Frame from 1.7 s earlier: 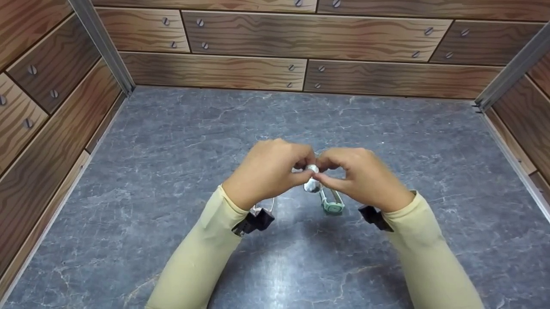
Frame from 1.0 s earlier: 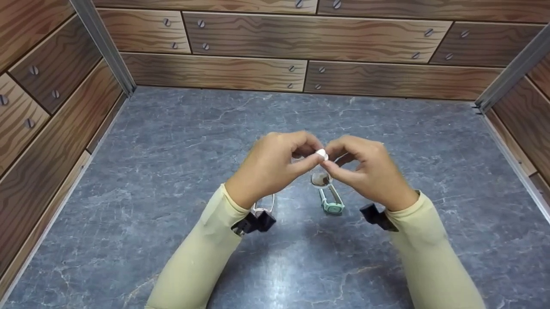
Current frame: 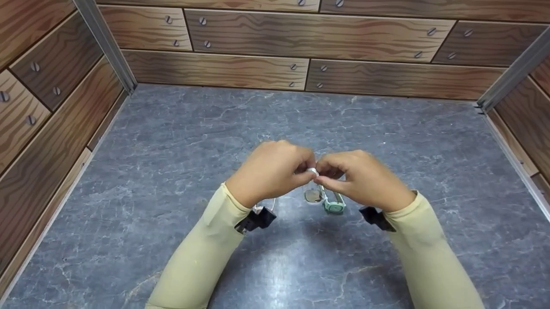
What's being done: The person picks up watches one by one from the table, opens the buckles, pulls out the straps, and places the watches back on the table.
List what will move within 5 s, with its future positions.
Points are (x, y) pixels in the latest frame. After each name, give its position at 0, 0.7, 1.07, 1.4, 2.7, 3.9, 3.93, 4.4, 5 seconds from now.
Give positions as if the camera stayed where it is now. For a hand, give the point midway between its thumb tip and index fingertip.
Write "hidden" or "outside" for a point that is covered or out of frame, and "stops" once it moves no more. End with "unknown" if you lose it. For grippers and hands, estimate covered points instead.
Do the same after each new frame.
white wristwatch: (313, 186) (316, 179) (321, 171) (317, 172) (318, 183) (321, 165) (321, 165) (323, 162) (318, 182)
left hand: (320, 177) (324, 167) (328, 157) (326, 160) (323, 176) (331, 151) (331, 150) (331, 141) (333, 162)
right hand: (322, 184) (323, 174) (328, 165) (322, 165) (322, 182) (331, 158) (331, 158) (332, 154) (328, 177)

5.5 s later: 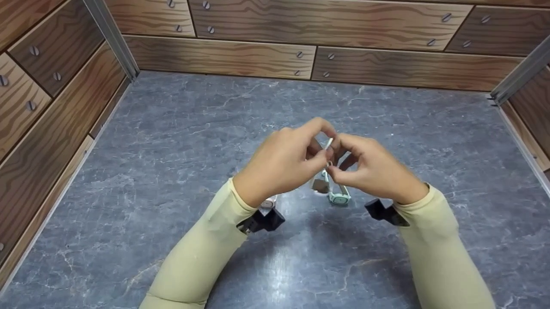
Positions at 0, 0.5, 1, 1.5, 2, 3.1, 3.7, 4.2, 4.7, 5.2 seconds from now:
white wristwatch: (323, 173) (325, 170) (332, 160) (334, 162) (325, 168) (319, 182) (329, 172) (328, 173) (329, 177) (331, 178)
left hand: (338, 151) (335, 147) (334, 148) (336, 155) (332, 157) (334, 169) (341, 169) (339, 166) stops

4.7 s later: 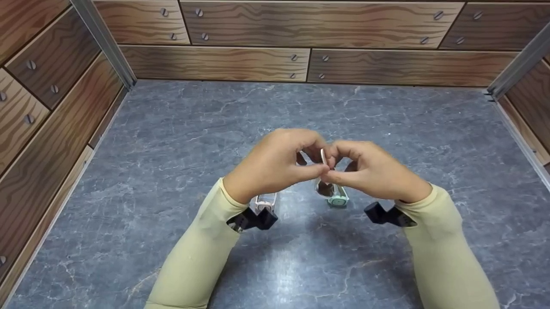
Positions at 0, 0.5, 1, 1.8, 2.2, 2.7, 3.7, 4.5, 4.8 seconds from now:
white wristwatch: (325, 179) (327, 181) (329, 181) (330, 161) (330, 163) stops
left hand: (334, 169) (332, 168) (335, 167) (327, 143) (335, 151) (331, 157) (328, 159) (331, 158) (330, 162)
right hand: (333, 178) (333, 178) (333, 179) (336, 156) (338, 153) (334, 157) (333, 157) (337, 154) (342, 152)

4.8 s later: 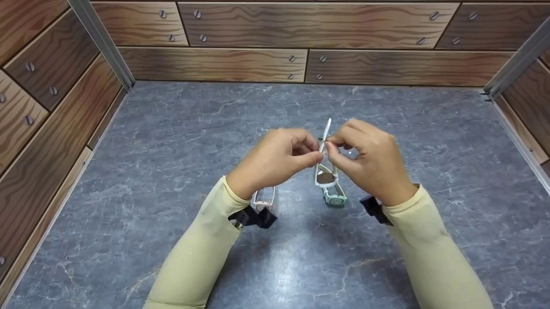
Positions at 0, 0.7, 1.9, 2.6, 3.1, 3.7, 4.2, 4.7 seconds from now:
white wristwatch: (325, 165) (321, 171) (314, 165) (314, 164) (313, 164) (310, 186) (301, 203) (304, 191)
left hand: (327, 161) (320, 165) (311, 147) (311, 152) (310, 154) (309, 171) (299, 188) (304, 177)
right hand: (339, 151) (343, 145) (342, 146) (339, 152) (335, 150) (325, 168) (318, 182) (319, 174)

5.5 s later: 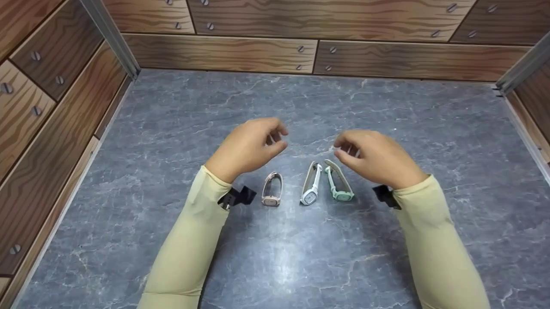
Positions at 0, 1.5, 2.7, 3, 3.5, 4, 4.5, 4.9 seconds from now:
pale pink wristwatch: (272, 191) (272, 191) (306, 170) (321, 160) (318, 168) (320, 166) (317, 169) (317, 173)
left hand: (294, 146) (279, 156) (315, 160) (334, 158) (332, 159) (331, 162) (328, 163) (322, 168)
right hand: (340, 156) (337, 167) (336, 155) (335, 157) (331, 160) (330, 163) (328, 167) (326, 169)

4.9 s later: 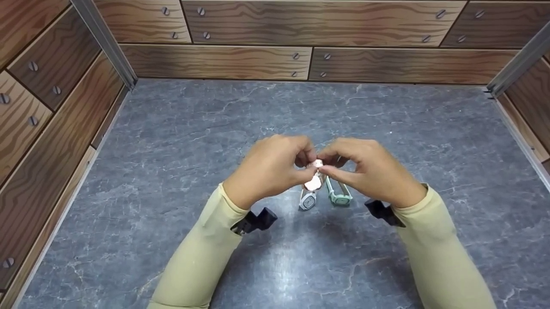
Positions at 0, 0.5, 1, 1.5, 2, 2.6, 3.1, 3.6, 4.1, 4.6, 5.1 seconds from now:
pale pink wristwatch: (315, 175) (316, 175) (319, 169) (318, 169) (324, 166) (327, 168) (332, 167) (323, 166) (331, 167) (337, 170) (332, 164)
left hand: (320, 171) (320, 170) (326, 164) (326, 165) (330, 156) (328, 156) (327, 154) (324, 159) (325, 154) (329, 159) (327, 153)
right hand: (324, 172) (325, 172) (327, 167) (328, 167) (332, 157) (334, 156) (335, 153) (327, 160) (334, 159) (339, 156) (337, 156)

